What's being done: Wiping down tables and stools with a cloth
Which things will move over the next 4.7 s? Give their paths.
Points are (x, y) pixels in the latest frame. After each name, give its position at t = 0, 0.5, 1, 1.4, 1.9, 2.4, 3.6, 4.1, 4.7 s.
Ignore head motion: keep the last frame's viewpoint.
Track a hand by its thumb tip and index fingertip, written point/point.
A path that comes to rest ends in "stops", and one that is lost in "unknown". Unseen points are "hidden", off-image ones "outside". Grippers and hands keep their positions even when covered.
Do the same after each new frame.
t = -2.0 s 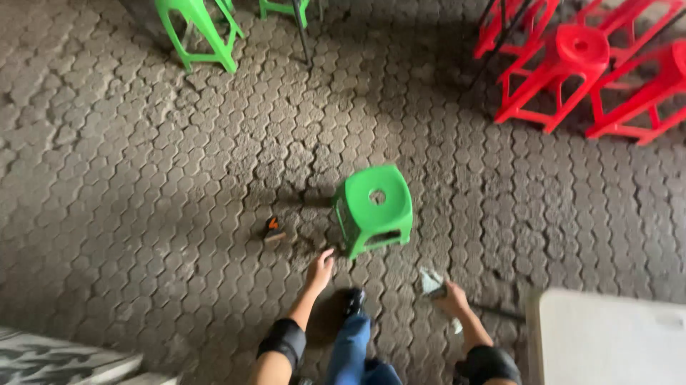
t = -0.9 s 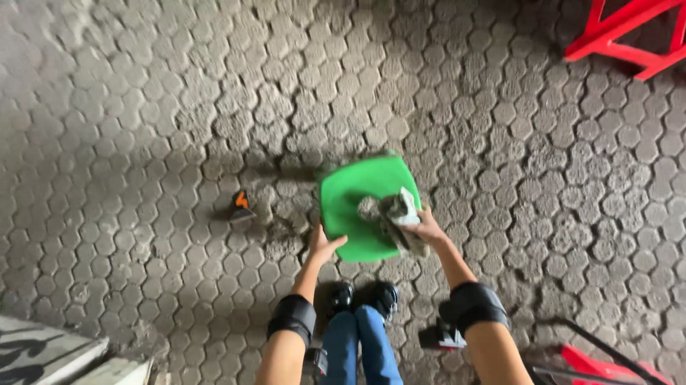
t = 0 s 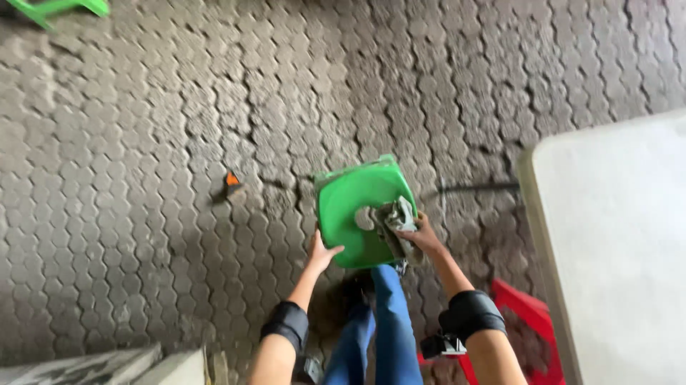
green plastic stool: (364, 215) (403, 253) (433, 249) (433, 238) (435, 240) (437, 248) (450, 238) stops
green and white cloth: (397, 225) (438, 268) (475, 260) (474, 250) (472, 248) (472, 258) (428, 214) (441, 259) (500, 243)
left hand: (346, 244)/(322, 218) (379, 283)/(359, 256) (408, 279)/(391, 258) (408, 267)/(394, 247) (408, 266)/(397, 250) (411, 279)/(399, 265) (422, 279)/(393, 240) (406, 265)/(395, 241) (434, 277)/(427, 233)
right hand: (399, 230)/(411, 212) (439, 273)/(442, 259) (473, 266)/(474, 253) (473, 253)/(473, 242) (474, 252)/(474, 240) (473, 261)/(477, 242) (415, 237)/(411, 211) (441, 279)/(421, 257) (480, 259)/(484, 233)

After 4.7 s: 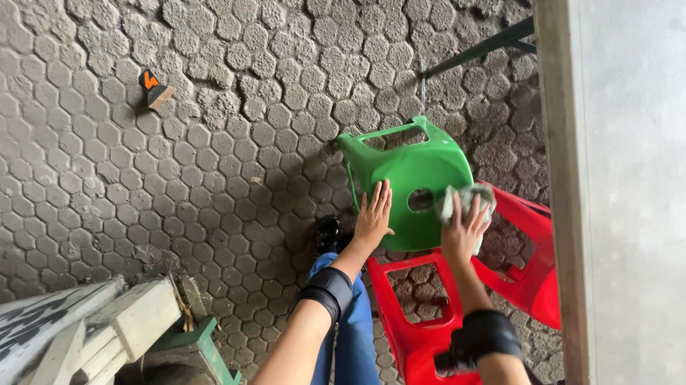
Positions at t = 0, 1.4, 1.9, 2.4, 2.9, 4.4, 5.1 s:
green and white cloth: (467, 206) (413, 205) (471, 188) (422, 197) (480, 223) (474, 331) (471, 257)
left hand: (392, 235)/(390, 188) (379, 217)/(372, 186) (392, 227)/(397, 184) (394, 224)/(388, 194) (361, 270)/(352, 243) (288, 319)/(278, 297) (284, 233)/(270, 208)
right hand: (443, 221)/(453, 194) (397, 216)/(394, 189) (449, 187)/(468, 169) (404, 206)/(402, 180) (464, 229)/(476, 206) (471, 339)/(474, 319) (456, 278)/(466, 254)

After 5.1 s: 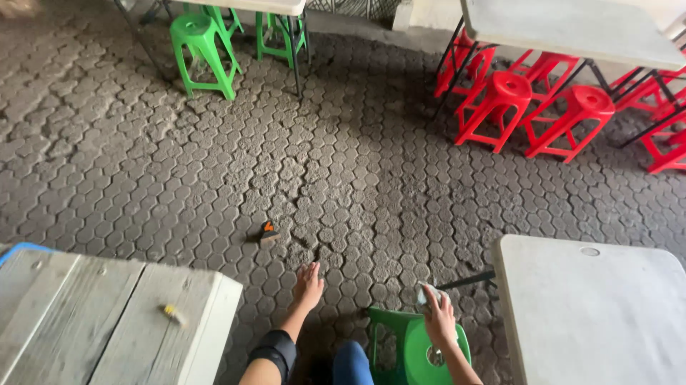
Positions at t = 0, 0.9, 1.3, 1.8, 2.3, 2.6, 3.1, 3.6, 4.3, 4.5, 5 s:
green and white cloth: (430, 296) (436, 140) (418, 131) (390, 63) (385, 8) outside (380, 13) outside outside outside outside
left hand: (321, 282)/(317, 264) (339, 170)/(333, 159) (321, 145)/(318, 137) (306, 75)/(305, 68) (318, 36)/(316, 28) (325, 27)/(322, 19) (338, 42)/(325, 23) (334, 34)/(320, 19) (326, 43)/(313, 30) (328, 42)/(314, 31) (339, 33)/(324, 19)
right hand: (426, 319)/(425, 290) (438, 150)/(438, 126) (419, 130)/(418, 109) (391, 73)/(390, 54) (390, 21)/(386, 4) outside (377, 25)/(372, 15) (360, 1)/outside outside outside (359, 5)/outside

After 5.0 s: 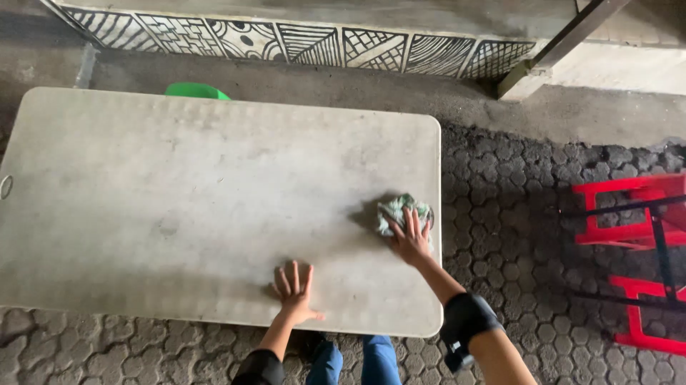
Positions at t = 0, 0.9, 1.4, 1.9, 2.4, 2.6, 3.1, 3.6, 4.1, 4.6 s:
green and white cloth: (404, 216) (404, 252) (407, 189) (407, 186) (378, 296) (380, 311) (392, 259) (380, 189) (381, 181) (381, 287)
left hand: (325, 323)/(308, 266) (325, 338)/(325, 280) (315, 378)/(316, 314) (323, 357)/(324, 295) (337, 317)/(334, 271) (332, 295)/(338, 265) (296, 295)/(294, 238) (289, 350)/(289, 286) (290, 354)/(290, 291) (310, 317)/(304, 266)
right hand: (388, 239)/(387, 216) (388, 273)/(387, 248) (390, 207)/(393, 188) (389, 205)/(395, 184) (361, 322)/(362, 295) (363, 341)/(359, 315) (374, 280)/(373, 256) (360, 208)/(363, 186) (362, 197)/(366, 176) (362, 313)/(364, 287)

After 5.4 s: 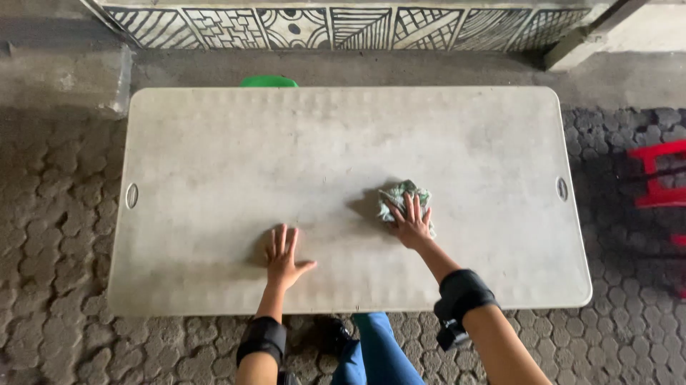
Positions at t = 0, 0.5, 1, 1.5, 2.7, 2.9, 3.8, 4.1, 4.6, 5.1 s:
green and white cloth: (404, 202) (381, 138) (370, 150) (328, 256) (426, 320) (305, 299) (218, 231) (226, 190) (245, 136) (240, 188)
left hand: (318, 265)/(298, 229) (312, 310)/(285, 267) (303, 303)/(278, 262) (310, 299)/(288, 260) (289, 309)/(260, 288) (245, 298)/(220, 285) (229, 274)/(202, 270) (224, 280)/(196, 275) (226, 284)/(202, 277) (221, 280)/(198, 272)
right hand: (388, 225)/(388, 201) (365, 158)/(367, 137) (356, 173)/(357, 152) (313, 284)/(309, 258) (403, 340)/(412, 309) (292, 327)/(284, 303) (210, 256)/(199, 240) (221, 214)/(208, 197) (238, 156)/(234, 141) (240, 211)/(229, 198)

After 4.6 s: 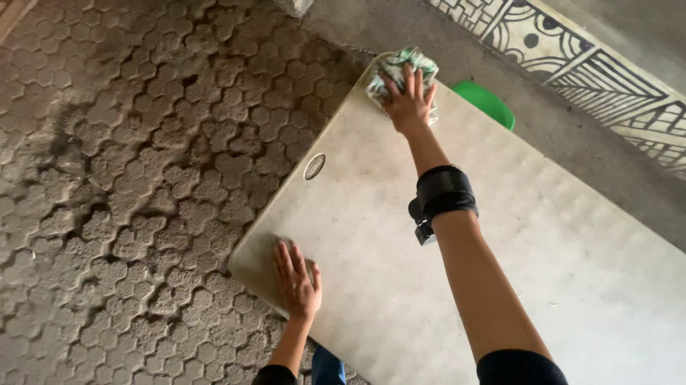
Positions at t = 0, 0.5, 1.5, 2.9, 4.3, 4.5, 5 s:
green and white cloth: (402, 77) (364, 145) (523, 174) (635, 211) (400, 330) (366, 334) (453, 353)
left hand: (315, 262)/(290, 241) (312, 256)/(289, 235) (308, 245)/(286, 226) (293, 274)/(266, 256) (441, 259)/(450, 232) (467, 293)/(484, 266) (474, 307)/(496, 281)
right hand: (378, 99)/(382, 73) (350, 171)/(346, 151) (485, 192)/(505, 167) (594, 221)/(622, 201) (374, 355)/(378, 334) (341, 348)/(341, 326) (431, 370)/(444, 351)

